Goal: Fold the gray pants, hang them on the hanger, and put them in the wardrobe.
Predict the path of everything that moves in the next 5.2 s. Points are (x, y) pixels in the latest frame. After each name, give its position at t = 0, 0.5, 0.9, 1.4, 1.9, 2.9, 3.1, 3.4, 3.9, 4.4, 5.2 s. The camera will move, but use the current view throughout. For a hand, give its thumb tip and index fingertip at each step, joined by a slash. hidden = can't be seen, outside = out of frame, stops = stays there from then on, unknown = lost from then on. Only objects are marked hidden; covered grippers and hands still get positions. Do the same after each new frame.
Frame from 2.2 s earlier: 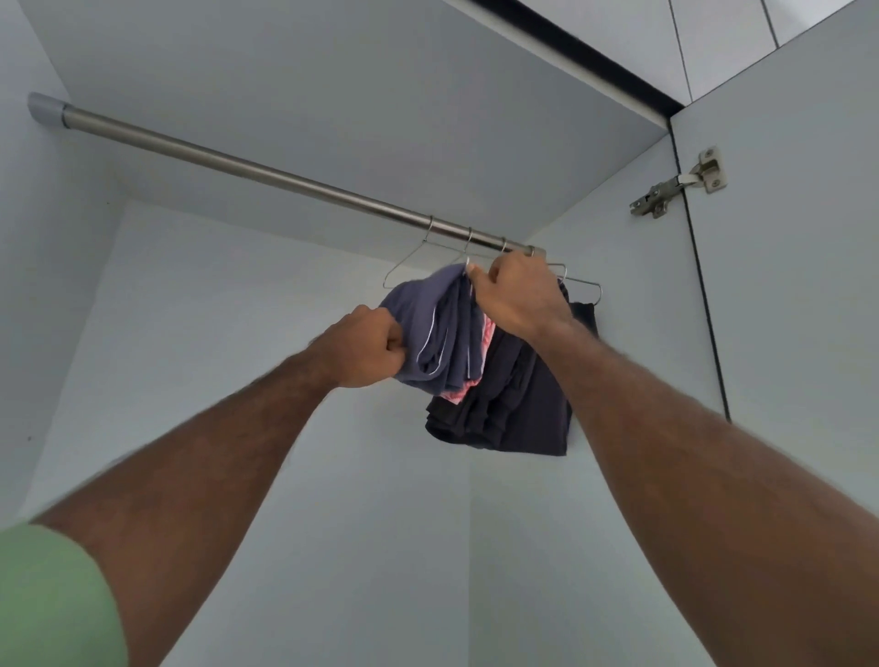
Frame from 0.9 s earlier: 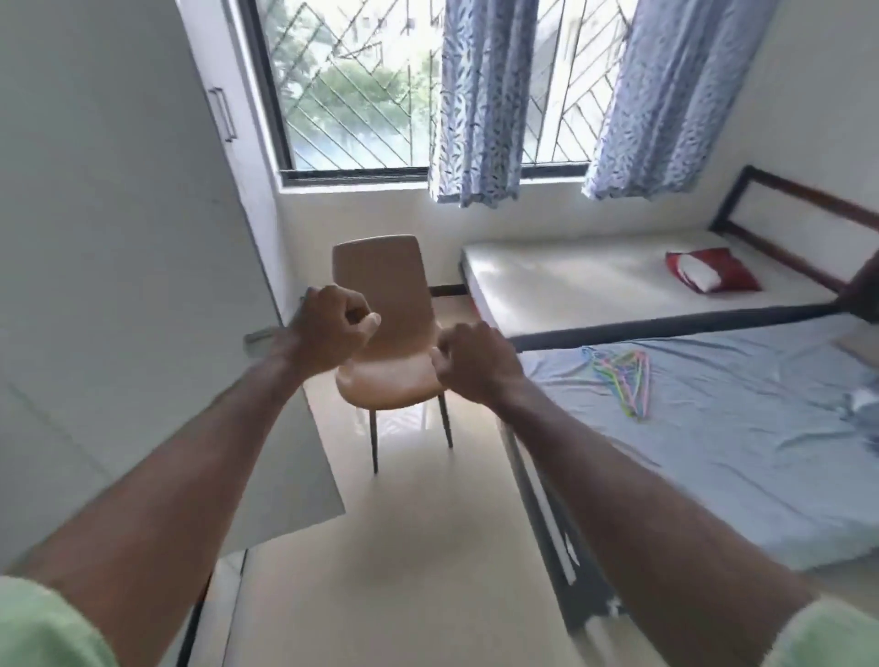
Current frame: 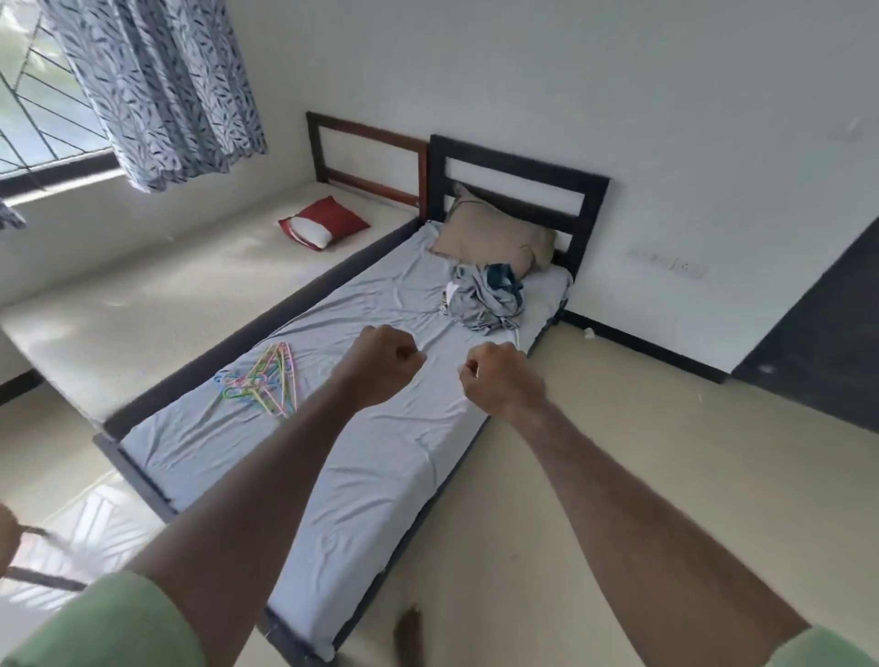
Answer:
gray pants: (478, 301) (478, 301) (478, 301) (478, 301) (478, 301) (478, 301) (478, 301) (478, 301) (478, 301) (478, 301) (457, 301)
dark teal-blue garment: (503, 279) (503, 279) (503, 279) (503, 279) (503, 279) (497, 276) (500, 280) (497, 289) (493, 291) (487, 287) (514, 295)
left hand: (416, 354)/(402, 376) (460, 248)/(452, 258) (465, 231)/(461, 240) (485, 227)/(487, 229) (486, 254)/(489, 256) (492, 261)/(494, 261) (505, 253)/(506, 257) (506, 257)/(504, 269) (479, 264)/(483, 262) (481, 265)/(472, 264) (470, 266)/(469, 268)
right hand: (466, 365)/(474, 380) (510, 258)/(516, 267) (503, 241)/(507, 246) (517, 234)/(525, 238) (511, 274)/(509, 278) (498, 260)/(496, 259) (507, 254)/(500, 263) (506, 261)/(502, 259) (494, 264)/(489, 265) (493, 242)/(489, 247) (478, 273)/(474, 274)

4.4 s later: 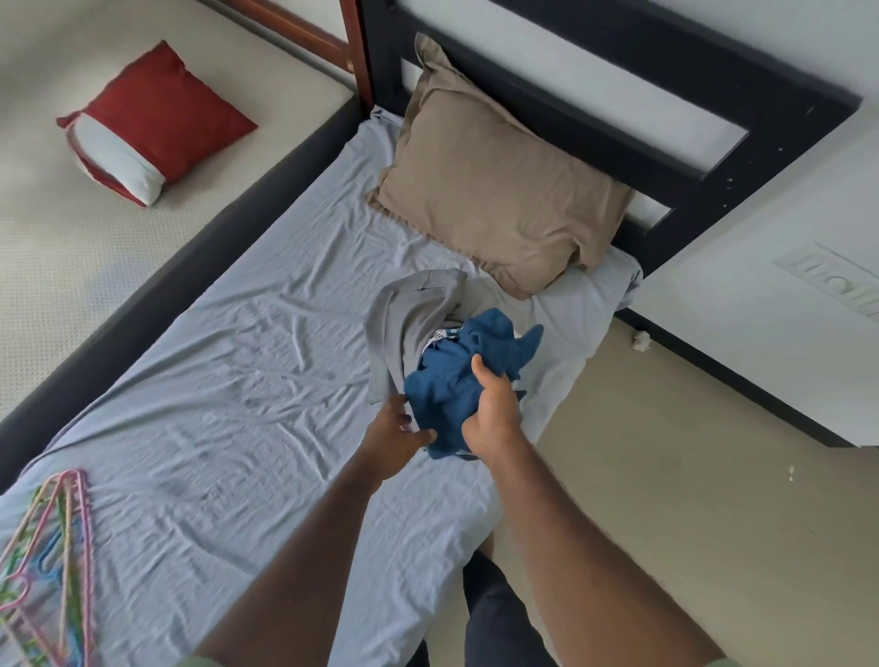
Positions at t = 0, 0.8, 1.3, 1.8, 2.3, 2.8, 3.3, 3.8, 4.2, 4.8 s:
gray pants: (407, 316) (413, 339) (412, 354) (415, 402) (386, 391) (418, 274) (473, 328) (383, 226) (366, 234) outside
dark teal-blue garment: (463, 374) (520, 372) stops
left hand: (431, 434)/(413, 403) (406, 411)/(407, 404) (372, 351)/(405, 370) (383, 444)/(386, 428) (240, 386)/(269, 389) (272, 468)/(278, 351) (89, 282)/(62, 290) outside outside unknown
right hand: (470, 354)/(462, 351) (436, 390)/(425, 390) (414, 378)/(398, 349) (418, 373)/(424, 367) (295, 374)/(332, 380) unknown

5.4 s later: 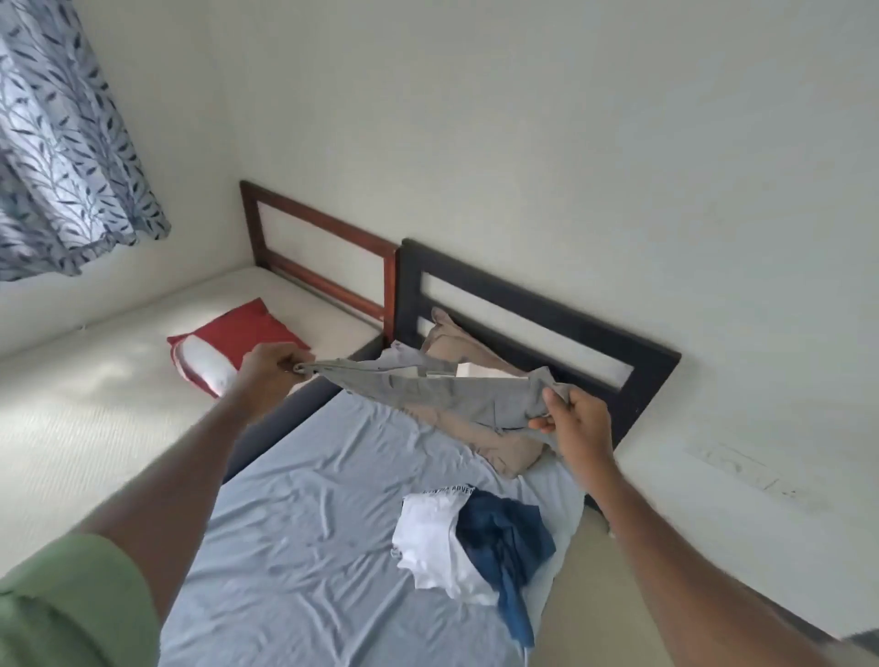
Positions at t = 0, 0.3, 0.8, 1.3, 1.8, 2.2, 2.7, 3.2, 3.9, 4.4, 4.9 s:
gray pants: (439, 392) (360, 574) outside outside outside outside outside outside outside stops
left hand: (305, 380)/(312, 370) (183, 652)/(198, 632) outside outside outside outside outside outside outside outside outside
right hand: (548, 391)/(546, 411) (429, 622)/(426, 638) outside outside outside outside outside outside outside outside outside

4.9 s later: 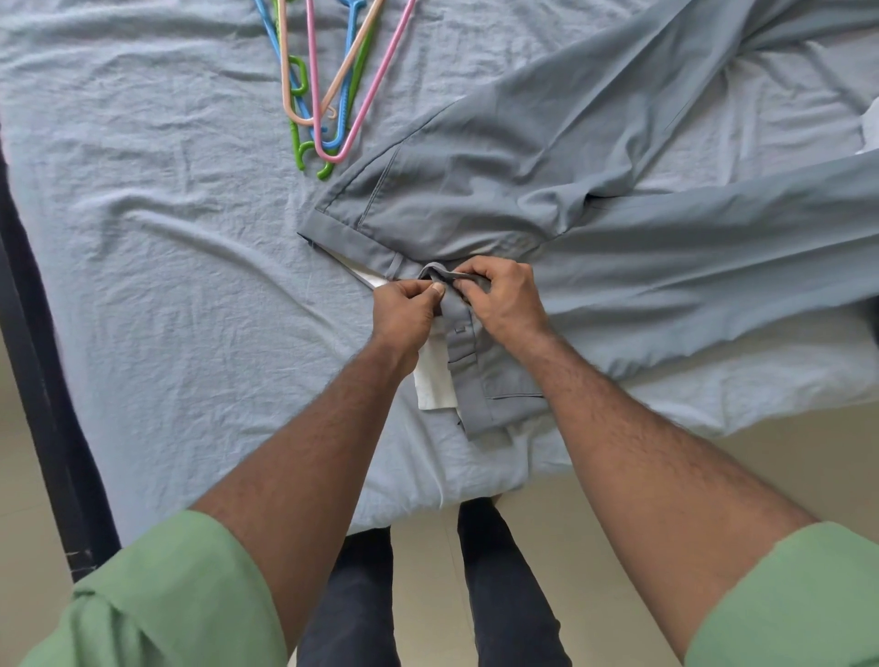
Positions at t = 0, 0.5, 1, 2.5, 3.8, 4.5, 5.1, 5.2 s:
left hand: (441, 291)/(449, 294) (435, 291)/(444, 295) (437, 293)/(443, 297) (432, 290)/(438, 301) (444, 329)/(444, 318) (458, 339)/(462, 340) (455, 338)/(460, 348) (456, 340)/(463, 351)
right hand: (459, 281)/(452, 280) (456, 288)/(458, 292) (453, 288)/(450, 289) (446, 284)/(456, 289) (462, 325)/(460, 294) (479, 321)/(470, 318) (478, 327)/(471, 321) (475, 331)/(471, 325)

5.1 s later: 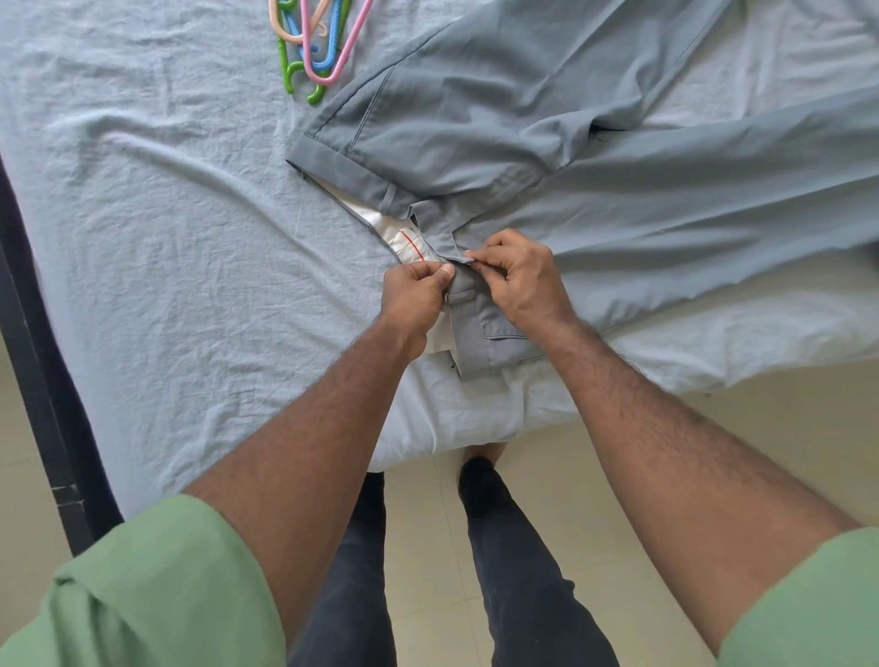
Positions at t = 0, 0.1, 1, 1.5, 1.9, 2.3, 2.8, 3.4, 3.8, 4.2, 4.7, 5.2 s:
gray pants: (591, 154) (591, 154) (593, 154) (592, 151) (590, 157) (524, 190) (455, 200) (476, 186) (490, 178) (491, 179) (576, 234) (587, 270)
left hand: (450, 272)/(455, 281) (451, 275)/(458, 283) (450, 272)/(450, 292) (359, 141)/(327, 173) (331, 148)/(314, 159) (218, 153)/(195, 157) (158, 160)/(112, 134) (138, 126)/(141, 122) (122, 125)/(123, 120) (106, 137)/(107, 124) (246, 417)/(254, 417) (319, 452)/(313, 433)
right hand: (474, 261)/(467, 256) (472, 265)/(467, 261) (451, 285)/(455, 287) (418, 339)/(456, 300) (451, 315)/(447, 297) (324, 345)/(319, 321) (230, 336)/(264, 332) (459, 14)/(441, 25) (473, 21)/(473, 20) (514, 22)/(520, 18) (610, 274)/(607, 273) (603, 330)/(614, 321)

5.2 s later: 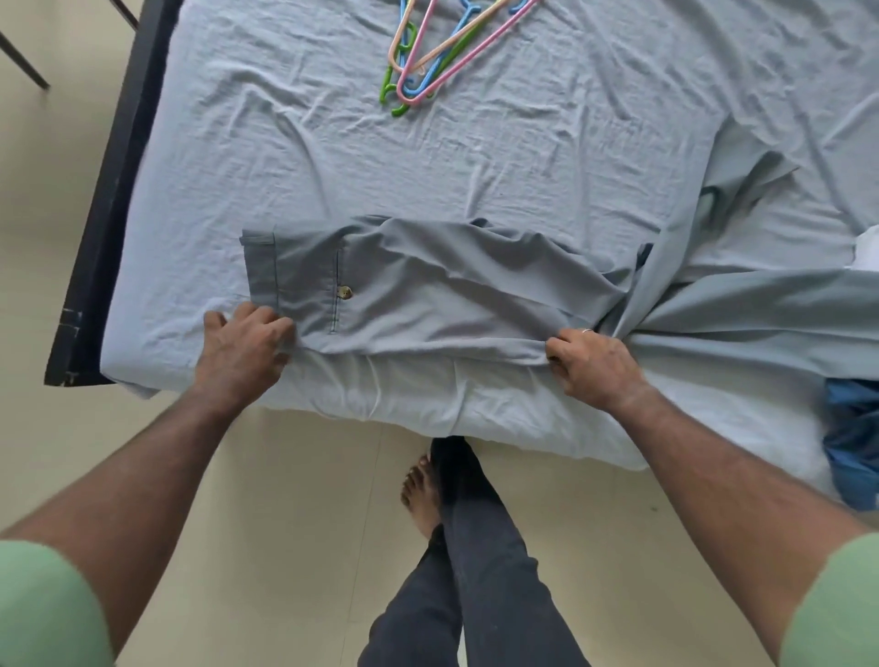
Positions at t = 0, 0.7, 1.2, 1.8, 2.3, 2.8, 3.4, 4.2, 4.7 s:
gray pants: (549, 300) (556, 307) (638, 292) (725, 264) (623, 256) (590, 280) (600, 275) (593, 281) (597, 286)
left hand: (280, 364)/(283, 345) (523, 339)/(512, 334) (772, 286)/(765, 280) outside (732, 202)/(682, 198) (702, 240)/(680, 232) (718, 230)/(686, 217) (690, 238)/(675, 234) (684, 299)/(653, 281)
right hand: (551, 361)/(562, 357) (630, 321)/(625, 312) outside outside (797, 155)/(791, 164) (722, 114)/(715, 119) (761, 135)/(749, 124) (853, 193)/(866, 166) (830, 160)/(807, 152)

